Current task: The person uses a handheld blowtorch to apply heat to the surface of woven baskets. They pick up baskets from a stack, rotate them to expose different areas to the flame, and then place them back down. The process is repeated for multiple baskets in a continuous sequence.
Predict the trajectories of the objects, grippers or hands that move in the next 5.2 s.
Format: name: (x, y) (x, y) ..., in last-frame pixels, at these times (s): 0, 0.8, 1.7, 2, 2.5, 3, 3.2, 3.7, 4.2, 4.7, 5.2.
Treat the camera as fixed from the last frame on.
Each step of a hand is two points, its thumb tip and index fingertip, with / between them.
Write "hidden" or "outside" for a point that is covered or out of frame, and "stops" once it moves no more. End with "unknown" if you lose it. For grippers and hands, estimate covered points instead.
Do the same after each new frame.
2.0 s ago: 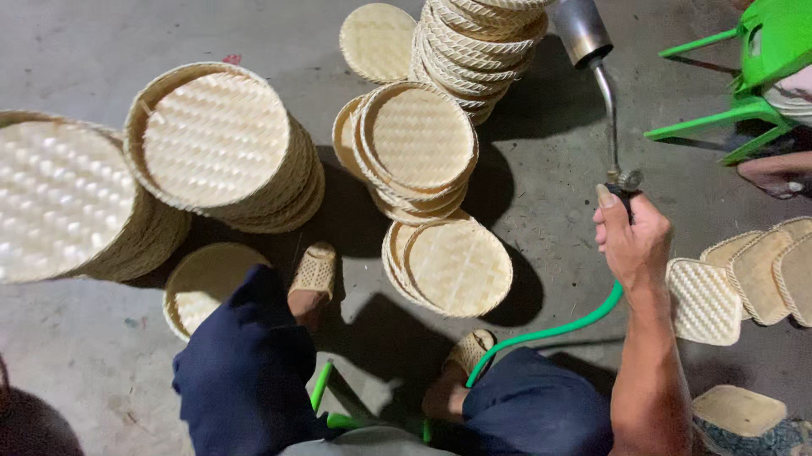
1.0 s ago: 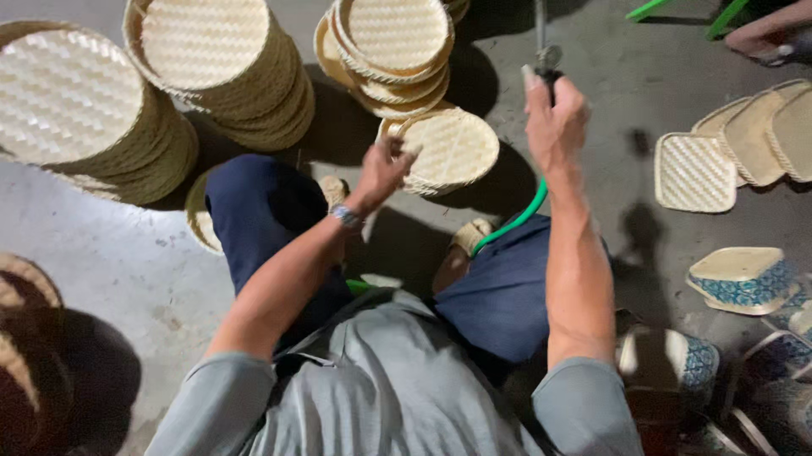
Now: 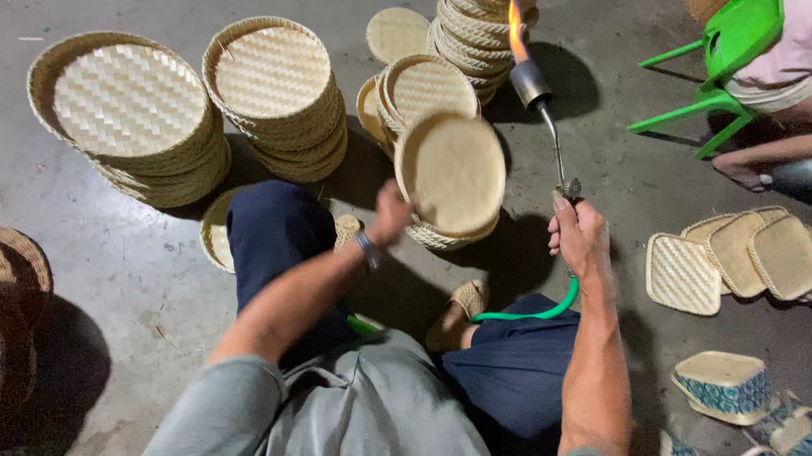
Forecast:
blowtorch with green hose: (558, 155) (470, 168) (503, 138) (510, 133) (510, 133) (489, 115) (470, 142) (504, 126) (566, 113) (604, 118) (539, 145)
round woven bamboo tray: (450, 174) (378, 29) (391, 45) (399, 57) (408, 83) (413, 86) (410, 64) (405, 51) (437, 68) (481, 135) (445, 208)
left hand: (423, 194)/(422, 178) (337, 63)/(335, 53) (340, 73)/(340, 63) (343, 78)/(345, 69) (350, 88)/(357, 74) (360, 88)/(365, 79) (358, 81)/(363, 70) (355, 72)/(361, 62) (374, 105)/(383, 98) (405, 134)/(393, 107) (417, 144)/(425, 136)
right hand: (557, 198)/(552, 218) (483, 211)/(491, 237) (510, 177)/(516, 204) (516, 173)/(516, 200) (517, 170)/(514, 193) (494, 153)/(499, 183) (483, 182)/(486, 209) (509, 172)/(509, 201) (514, 159)/(521, 177) (539, 174)/(550, 179) (511, 208)/(523, 210)

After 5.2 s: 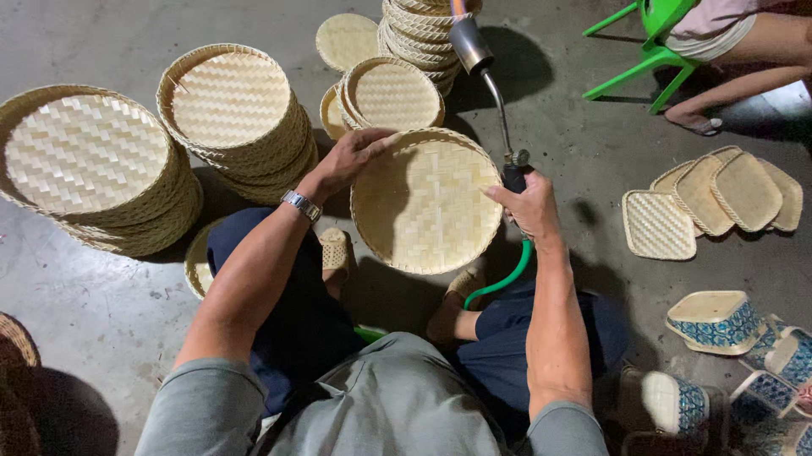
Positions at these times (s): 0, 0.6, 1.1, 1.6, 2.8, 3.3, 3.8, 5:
blowtorch with green hose: (504, 124) (439, 155) (426, 188) (433, 182) (476, 147) (425, 124) (447, 171) (538, 153)
round woven bamboo tray: (426, 200) (382, 107) (331, 65) (324, 61) (347, 90) (373, 105) (341, 76) (361, 192)
left hand: (388, 143)/(394, 134) (317, 98)/(326, 100) (262, 80)/(274, 76) (252, 74)/(262, 69) (277, 79)/(279, 84) (304, 88)/(313, 92) (269, 75)/(276, 73) (359, 192)/(349, 185)
right hand: (489, 189)/(500, 188) (457, 201)/(461, 219) (448, 224)/(457, 240) (455, 215)/(461, 227) (493, 184)/(495, 209) (453, 167)/(457, 185) (474, 203)/(489, 226) (537, 194)/(532, 215)

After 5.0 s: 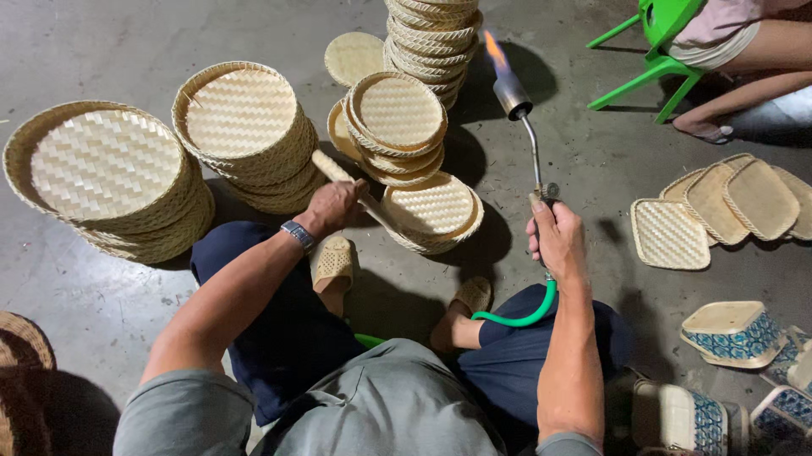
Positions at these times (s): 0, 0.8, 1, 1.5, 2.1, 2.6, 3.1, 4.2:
blowtorch with green hose: (535, 160) (438, 166) (426, 172) (411, 204) (430, 171) (461, 171) (472, 160) (465, 138)
round woven bamboo tray: (365, 201) (360, 139) (360, 132) (324, 89) (326, 81) (326, 77) (339, 95) (359, 119)
left hand: (363, 201)/(353, 194) (318, 119)/(329, 127) (308, 121)/(320, 125) (259, 99)/(273, 94) (253, 103)/(259, 91) (249, 97)/(256, 88) (259, 90)/(270, 87) (304, 99)/(314, 103)
right hand: (535, 200)/(531, 222) (453, 216)/(462, 230) (443, 216)/(450, 228) (439, 243)/(455, 254) (454, 217)/(459, 227) (482, 215)/(492, 237) (492, 201)/(499, 229) (476, 180)/(481, 201)

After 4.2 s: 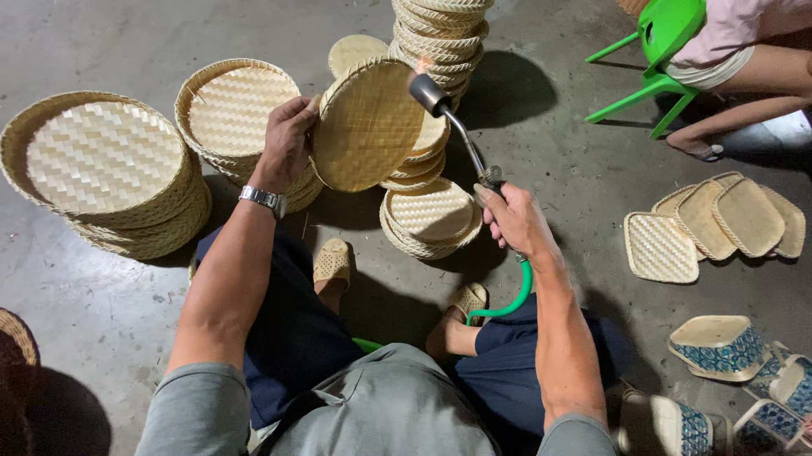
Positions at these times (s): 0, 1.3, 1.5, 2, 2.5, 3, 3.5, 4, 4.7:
blowtorch with green hose: (472, 148) (443, 155) (453, 139) (457, 183) (460, 194) (474, 120) (451, 189) (467, 164) (518, 149)
round woven bamboo tray: (367, 124) (355, 105) (362, 113) (344, 82) (338, 84) (372, 106) (328, 74) (343, 80) (278, 33)
left hand: (313, 102)/(322, 107) (287, 96)/(298, 86) (296, 96)/(307, 91) (269, 85)/(283, 74) (262, 86)/(276, 79) (305, 95)/(315, 88) (269, 84)/(274, 68) (275, 84)/(285, 76) (273, 72)/(272, 57)
right hand: (482, 190)/(485, 210) (465, 194)/(478, 218) (474, 181)/(481, 202) (479, 223)/(490, 243) (484, 233)/(494, 252) (493, 165)/(499, 190) (480, 228)/(492, 247) (485, 204)/(495, 231) (524, 195)/(524, 215)

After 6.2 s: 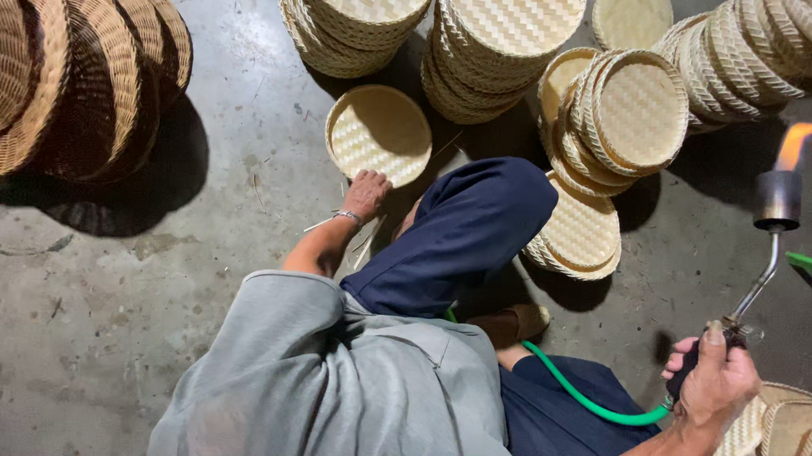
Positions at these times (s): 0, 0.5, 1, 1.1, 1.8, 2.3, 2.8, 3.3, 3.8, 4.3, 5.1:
blowtorch with green hose: (765, 279) (802, 322) outside outside outside outside outside outside (707, 275) (694, 262) (734, 272)
round woven bamboo tray: (378, 136) (375, 136) (385, 128) (386, 130) (379, 118) stops
round woven bamboo tray: (641, 109) (641, 109) (641, 109) (641, 109) (641, 109) (636, 117) (628, 117) (618, 142) (714, 70) (690, 32) (678, 56)
left hand: (385, 194)/(391, 179) (365, 164)/(347, 156) (364, 158)/(344, 150) (376, 155)/(359, 142) (645, 147)/(651, 124) (614, 136)/(602, 120) (591, 129)/(583, 101) (625, 113)/(616, 81) (656, 65)/(665, 41) (618, 37)/(635, 8) (604, 40)/(625, 9)
right hand: (715, 328)/(695, 343) (753, 349)/(741, 348) (772, 344)/(748, 363) (783, 356)/(761, 367) (750, 349)/(749, 354) (739, 363)/(736, 360) (737, 361)/(725, 370) (729, 352)/(715, 368) (678, 331)/(661, 336) (668, 315)/(654, 324) (705, 323)/(688, 337)

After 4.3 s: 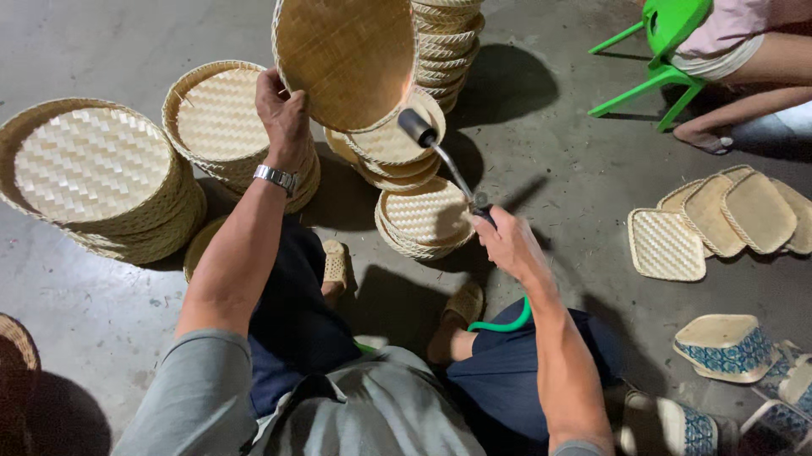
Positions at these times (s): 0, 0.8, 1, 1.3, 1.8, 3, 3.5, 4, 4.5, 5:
blowtorch with green hose: (457, 174) (474, 161) (478, 157) (484, 157) (480, 150) (463, 136) (448, 144) (460, 148) (422, 126) (537, 117)
round woven bamboo tray: (344, 57) (354, 72) (358, 78) (364, 91) (370, 107) (369, 123) (379, 109) (375, 76) (392, 81) (430, 110)
left hand: (300, 90)/(290, 70) (295, 96)/(288, 74) (298, 97)/(292, 76) (306, 103)/(301, 83) (314, 108)/(312, 89) (319, 111)/(320, 89) (321, 106)/(321, 83) (311, 103)/(314, 77) (329, 107)/(328, 89) (362, 146)/(362, 131)
right hand: (473, 217)/(481, 229) (490, 203)/(498, 219) (493, 198)/(499, 215) (494, 193)/(504, 214) (490, 188)/(499, 209) (468, 175)/(480, 201) (456, 191)/(462, 211) (461, 198)/(469, 219) (433, 184)/(442, 197) (484, 162)/(492, 175)

